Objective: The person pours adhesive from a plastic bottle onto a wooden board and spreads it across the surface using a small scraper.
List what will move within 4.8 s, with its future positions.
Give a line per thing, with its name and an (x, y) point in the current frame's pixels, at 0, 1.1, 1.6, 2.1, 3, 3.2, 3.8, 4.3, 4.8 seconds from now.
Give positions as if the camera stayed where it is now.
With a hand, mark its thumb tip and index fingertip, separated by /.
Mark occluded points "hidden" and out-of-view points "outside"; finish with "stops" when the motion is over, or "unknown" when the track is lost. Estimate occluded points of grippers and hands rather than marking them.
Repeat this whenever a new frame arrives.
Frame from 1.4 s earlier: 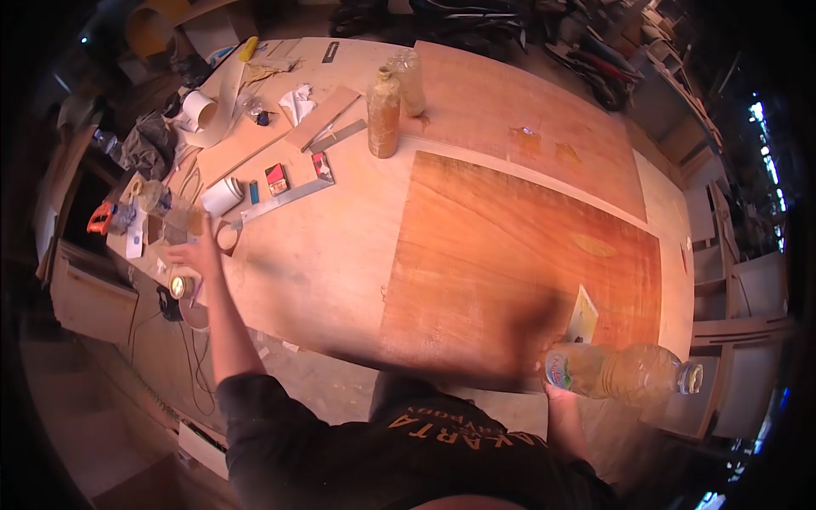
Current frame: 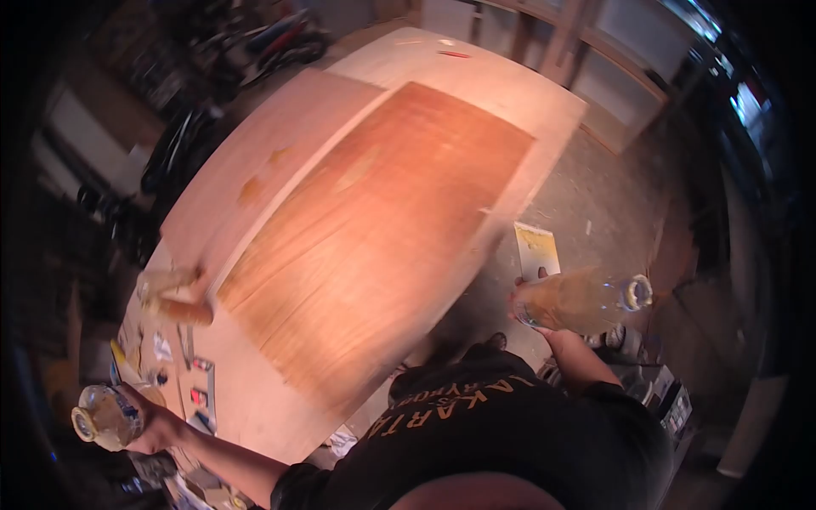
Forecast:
clear plastic bottle with green-blue label: (580, 301) (666, 181) (633, 103) (588, 62) (453, 10) (437, 6) (353, 14) (295, 34) (235, 80)
plastic adhesive bottle with blue label: (115, 416) (584, 92) (588, 65) (545, 47) (440, 8) outside (346, 10) (298, 45) (254, 74)
flat white rectangular scraper: (537, 251) (653, 171) (641, 102) hidden hidden hidden (342, 10) (283, 40) (226, 82)
left hand: (115, 384)/(96, 416) (591, 109)/(580, 91) (597, 77)/(586, 70) (555, 51)/(533, 47) (449, 10)/(434, 15) (418, 2)/(402, 6) (349, 11)/(341, 18) (302, 44)/(297, 52) (254, 75)/(254, 80)
right hand: (546, 272)/(527, 271) (658, 189)/(649, 178) (637, 103)/(628, 103) (588, 68)/(585, 67) (458, 8)/(455, 11) (442, 6)/(438, 11) (350, 7)/(349, 12) (293, 29)/(294, 34) (230, 78)/(234, 83)

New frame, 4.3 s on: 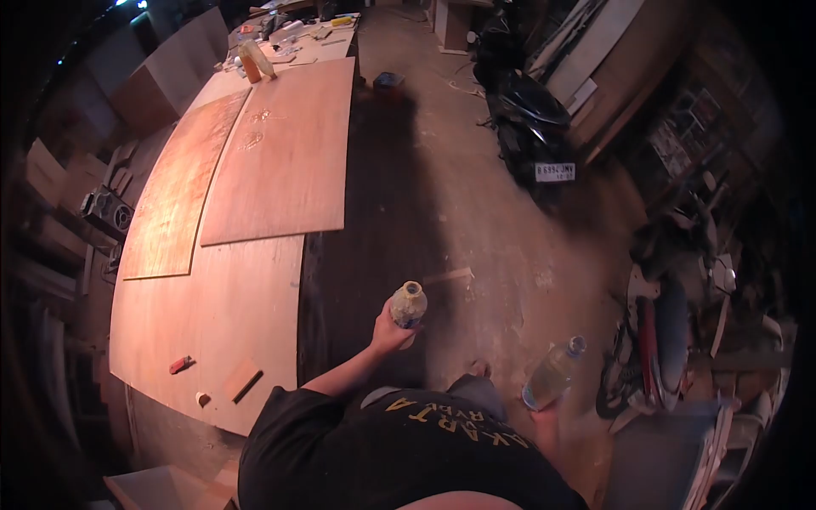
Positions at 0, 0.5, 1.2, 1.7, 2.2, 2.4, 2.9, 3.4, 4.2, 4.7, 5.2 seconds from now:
clear plastic bottle with green-blue label: (552, 374) (519, 201) (483, 93) (429, 44) (381, 25) (355, 24) (321, 19) (291, 14) (306, 41) stops
plastic adhesive bottle with blue label: (407, 307) (410, 187) (379, 48) (340, 12) (321, 27) stops
flat white rectangular scraper: (526, 323) (529, 175) (464, 78) (410, 33) (365, 18) (354, 14) (327, 5) outside (297, 18) stops
left hand: (420, 326)/(400, 296) (430, 191)/(402, 180) (392, 49)/(374, 44) (350, 12)/(337, 11) (330, 27)/(315, 27) (331, 28)/(313, 27) outside (305, 1)/(291, 2) (301, 33)/(289, 32) (266, 53)/(251, 59) (263, 54)/(252, 59)
right hand: (563, 378)/(543, 368) (531, 179)/(516, 182) (477, 77)/(462, 80) (419, 30)/(409, 34) (373, 14)/(365, 19) (353, 13)/(346, 19) (320, 13)/(316, 18) outside (306, 11)/(297, 10) (309, 7)/(296, 7) (331, 10)/(322, 10)

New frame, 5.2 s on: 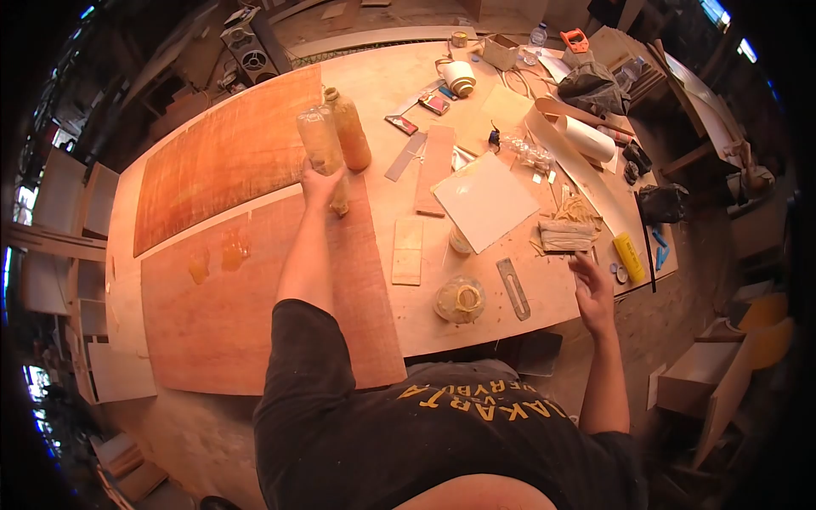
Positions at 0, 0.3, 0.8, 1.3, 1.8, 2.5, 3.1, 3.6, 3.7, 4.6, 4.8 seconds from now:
nearly empty unlabeled plastic bottle: (324, 156) (316, 150) (288, 131) (193, 109) (96, 131) (56, 139) hidden hidden (49, 356) (233, 496) (230, 476)
left hand: (342, 167)/(317, 154) (335, 162)/(313, 152) (312, 147)/(289, 139) (217, 122)/(185, 101) (125, 123)/(86, 117) (86, 115)/(61, 114) unknown
right hand: (579, 288)/(577, 255) (573, 334)/(570, 313) (554, 381)/(552, 368) (547, 384)/(546, 372) (551, 371)/(549, 358) (546, 372)/(546, 358) (541, 371)/(541, 359) (537, 370)/(536, 358) (537, 366)/(534, 356) unknown

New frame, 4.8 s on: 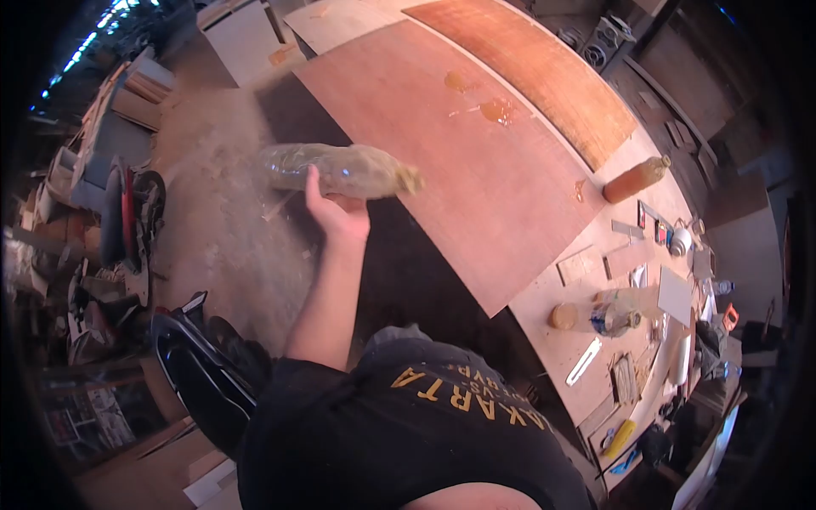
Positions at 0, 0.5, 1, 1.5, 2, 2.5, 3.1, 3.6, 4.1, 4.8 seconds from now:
plastic adhesive bottle with blue label: (595, 317) (595, 317) (595, 317) (595, 317) (600, 262) (616, 173) (621, 168) (616, 170) stops
nearly empty unlabeled plastic bottle: (340, 171) (330, 253) (409, 284) hidden hidden hidden hidden hidden hidden hidden
left hand: (310, 170)/(328, 156) (322, 241)/(327, 244) (414, 278)/(404, 289) (422, 323)/(409, 309) (398, 281)/(385, 271) (353, 230)/(344, 231) (346, 279)/(338, 280) (369, 265)/(358, 263) (365, 269)/(355, 266) (366, 272)/(359, 274)

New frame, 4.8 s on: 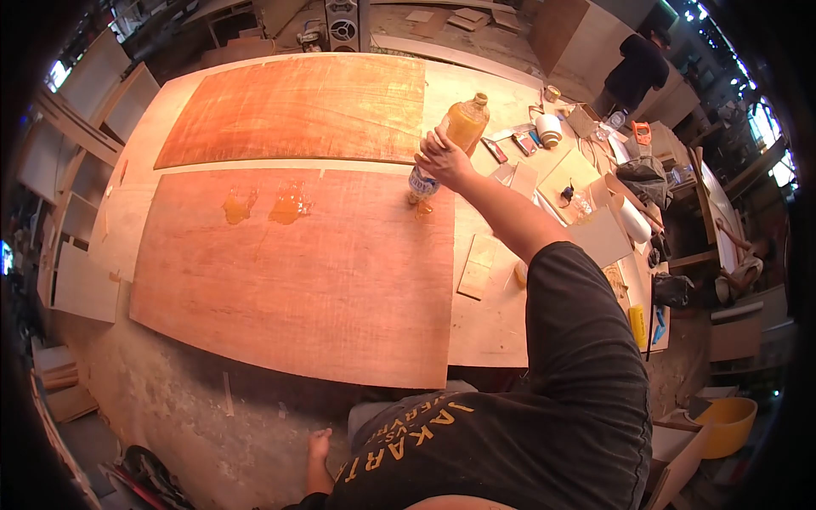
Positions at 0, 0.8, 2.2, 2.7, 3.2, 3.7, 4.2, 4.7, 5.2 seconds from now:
right hand: (432, 166)/(418, 152) (432, 159)/(422, 146) (434, 161)/(424, 151) (442, 163)/(421, 144) (442, 150)/(422, 136) (442, 150)/(423, 133) (438, 144)/(422, 129) (431, 141)/(423, 130) (438, 143)/(425, 128)

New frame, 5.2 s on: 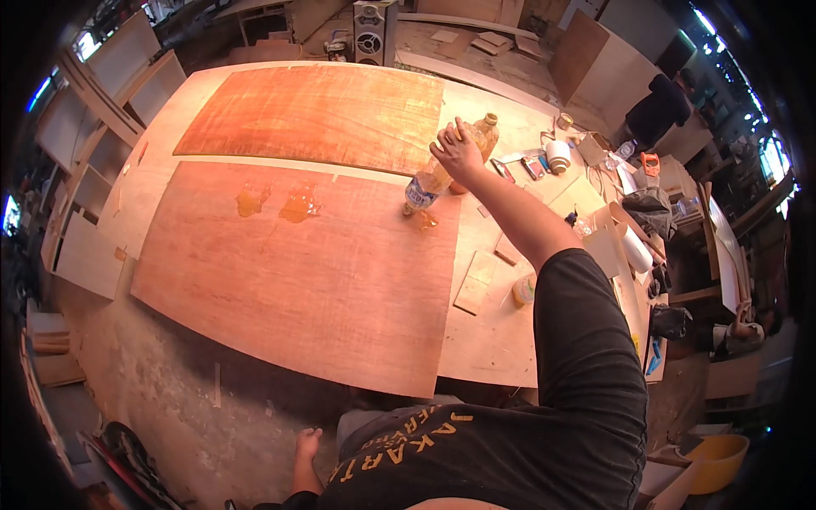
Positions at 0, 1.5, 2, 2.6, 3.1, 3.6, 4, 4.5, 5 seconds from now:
left hand: (321, 430)/(313, 430) (321, 423)/(318, 427) (321, 433)/(314, 434) (322, 431)/(315, 432) (323, 433)/(315, 434) (322, 435)/(314, 435) (322, 436)/(314, 436) (323, 432)/(315, 432) (275, 396)/(272, 399)
right hand: (447, 158)/(436, 142) (442, 153)/(441, 142) (447, 153)/(441, 138) (448, 154)/(439, 135) (445, 150)/(437, 134) (443, 148)/(434, 131) (441, 149)/(429, 132) (439, 156)/(423, 133) (466, 98)/(491, 86)

